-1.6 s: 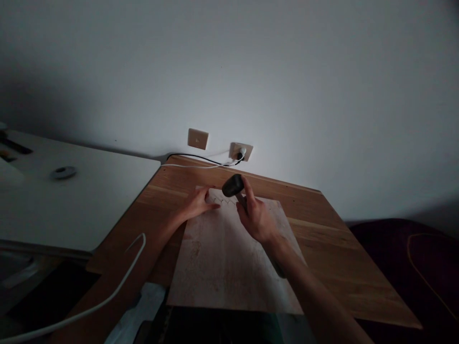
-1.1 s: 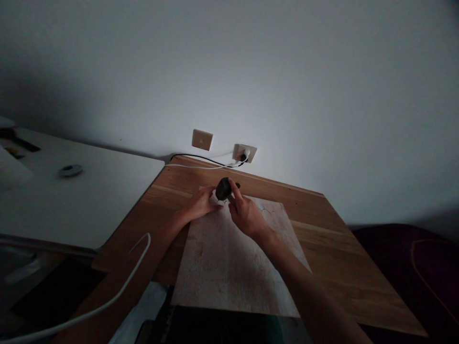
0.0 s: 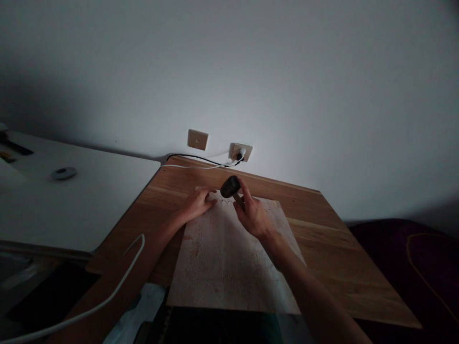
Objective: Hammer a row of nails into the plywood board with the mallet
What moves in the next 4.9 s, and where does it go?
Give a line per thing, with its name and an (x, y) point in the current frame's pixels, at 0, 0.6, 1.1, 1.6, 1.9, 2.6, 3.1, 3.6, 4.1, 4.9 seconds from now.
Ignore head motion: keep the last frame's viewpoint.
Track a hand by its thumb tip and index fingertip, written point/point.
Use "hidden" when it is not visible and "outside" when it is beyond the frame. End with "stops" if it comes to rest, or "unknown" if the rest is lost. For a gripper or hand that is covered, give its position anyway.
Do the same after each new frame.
black rubber mallet with pale handle: (237, 196) (223, 197) (254, 230) (262, 238) (301, 249) (412, 266) stops
plywood board: (232, 244) (232, 244) (232, 244) (232, 244) (232, 244) (232, 244) (232, 244) (232, 244) (234, 245) (266, 241)
left hand: (216, 201)/(217, 194) (220, 207)/(219, 194) (218, 205)/(216, 196) (218, 201)/(216, 195) (217, 200)/(217, 196) (217, 200)/(217, 196) (216, 201)/(217, 197) (217, 201)/(217, 196) (208, 261)/(217, 235) (252, 257)/(253, 232)
right hand: (237, 204)/(237, 178) (228, 208)/(227, 180) (259, 241)/(257, 216) (270, 264)/(267, 249) (301, 272)/(300, 256) (306, 242)/(302, 240) (244, 220)/(240, 205) (251, 218)/(244, 209) (276, 276)/(285, 246) (323, 266)/(323, 244)

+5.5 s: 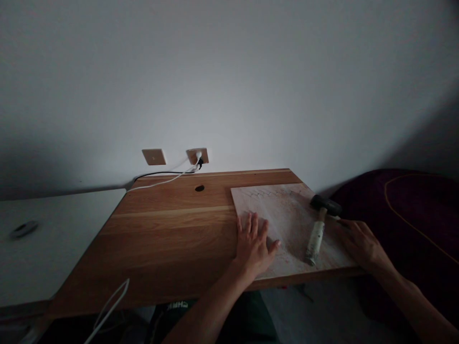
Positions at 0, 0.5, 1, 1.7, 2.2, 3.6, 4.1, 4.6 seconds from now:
plywood board: (289, 225) (302, 219) stops
left hand: (282, 243)/(268, 221) (299, 238)/(281, 216) (208, 199)/(202, 209) (198, 209)/(188, 211) (181, 188)/(195, 193) (167, 188)/(188, 180) (173, 187)/(192, 180) (173, 185)/(194, 180)

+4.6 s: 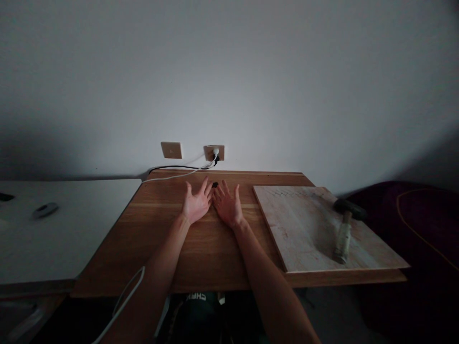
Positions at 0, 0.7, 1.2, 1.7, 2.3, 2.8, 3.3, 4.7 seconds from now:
black rubber mallet with pale handle: (346, 227) (346, 227) (346, 227) (346, 227) (346, 227) (346, 227) (346, 227) (229, 243)
plywood board: (314, 223) (314, 223) (314, 223) (314, 223) (315, 226) (307, 226) (268, 230) (222, 232)
left hand: (190, 179)/(209, 176) (190, 179)/(210, 176) (190, 179)/(211, 176) (185, 181)/(202, 180) (309, 226)/(301, 210) (318, 239)/(310, 221) (266, 247)/(268, 228) (214, 244)/(220, 221)
right hand: (236, 183)/(220, 181) (232, 184)/(217, 178) (235, 184)/(220, 178) (230, 191)/(224, 182) (332, 262)/(344, 242) (398, 326)/(429, 305) (356, 305)/(380, 281) (245, 223)/(246, 209)

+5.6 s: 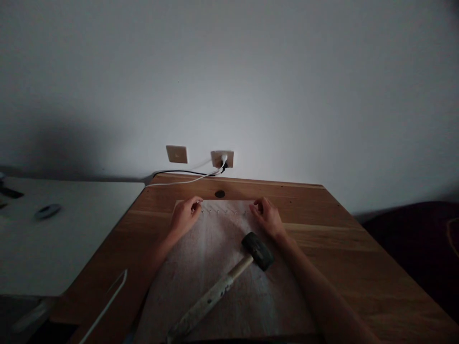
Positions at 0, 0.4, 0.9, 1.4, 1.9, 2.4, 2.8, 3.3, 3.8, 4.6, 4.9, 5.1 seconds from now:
left hand: (197, 207)/(202, 205) (197, 214)/(204, 208) (198, 210)/(204, 206) (197, 207)/(202, 205) (202, 217)/(207, 212) (201, 214)/(208, 212) (201, 213)/(208, 212) (201, 213)/(207, 213) stops
right hand: (251, 207)/(253, 209) (250, 209)/(253, 215) (253, 211)/(255, 219) (256, 209)/(254, 212) (248, 214)/(245, 213) (244, 213)/(244, 212) stops

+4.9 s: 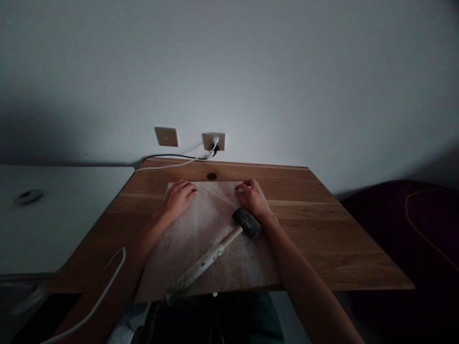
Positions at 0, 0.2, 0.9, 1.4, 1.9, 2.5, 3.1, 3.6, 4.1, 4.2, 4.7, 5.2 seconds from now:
left hand: (196, 191)/(197, 193) (196, 190)/(197, 193) (195, 190)/(197, 190) (188, 194)/(193, 192) (187, 193)/(192, 191) (187, 192)/(193, 191) (189, 190)/(192, 193) (199, 194)/(199, 195) (205, 195)/(209, 190) stops
right hand: (236, 191)/(234, 189) (237, 191)/(233, 189) (238, 188)/(235, 189) (239, 189)/(235, 188) (239, 189)/(235, 188) (239, 189)/(235, 188) (239, 189)/(235, 189) (239, 190)/(235, 189) (238, 191)/(233, 189) (237, 191)/(233, 190) (231, 192)/(224, 188) (225, 191)/(226, 190)

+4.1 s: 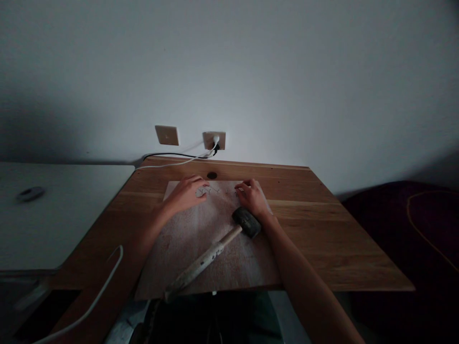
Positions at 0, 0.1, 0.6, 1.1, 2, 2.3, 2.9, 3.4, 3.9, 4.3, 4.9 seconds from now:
right hand: (238, 190)/(233, 189) (237, 191)/(232, 190) (231, 192)/(224, 187) (225, 190)/(226, 190) (227, 190)/(226, 190) (227, 191)/(224, 190) (226, 192)/(222, 190) (226, 191)/(221, 189) (223, 190)/(220, 191) (223, 190)/(220, 191) (218, 189)/(216, 189)

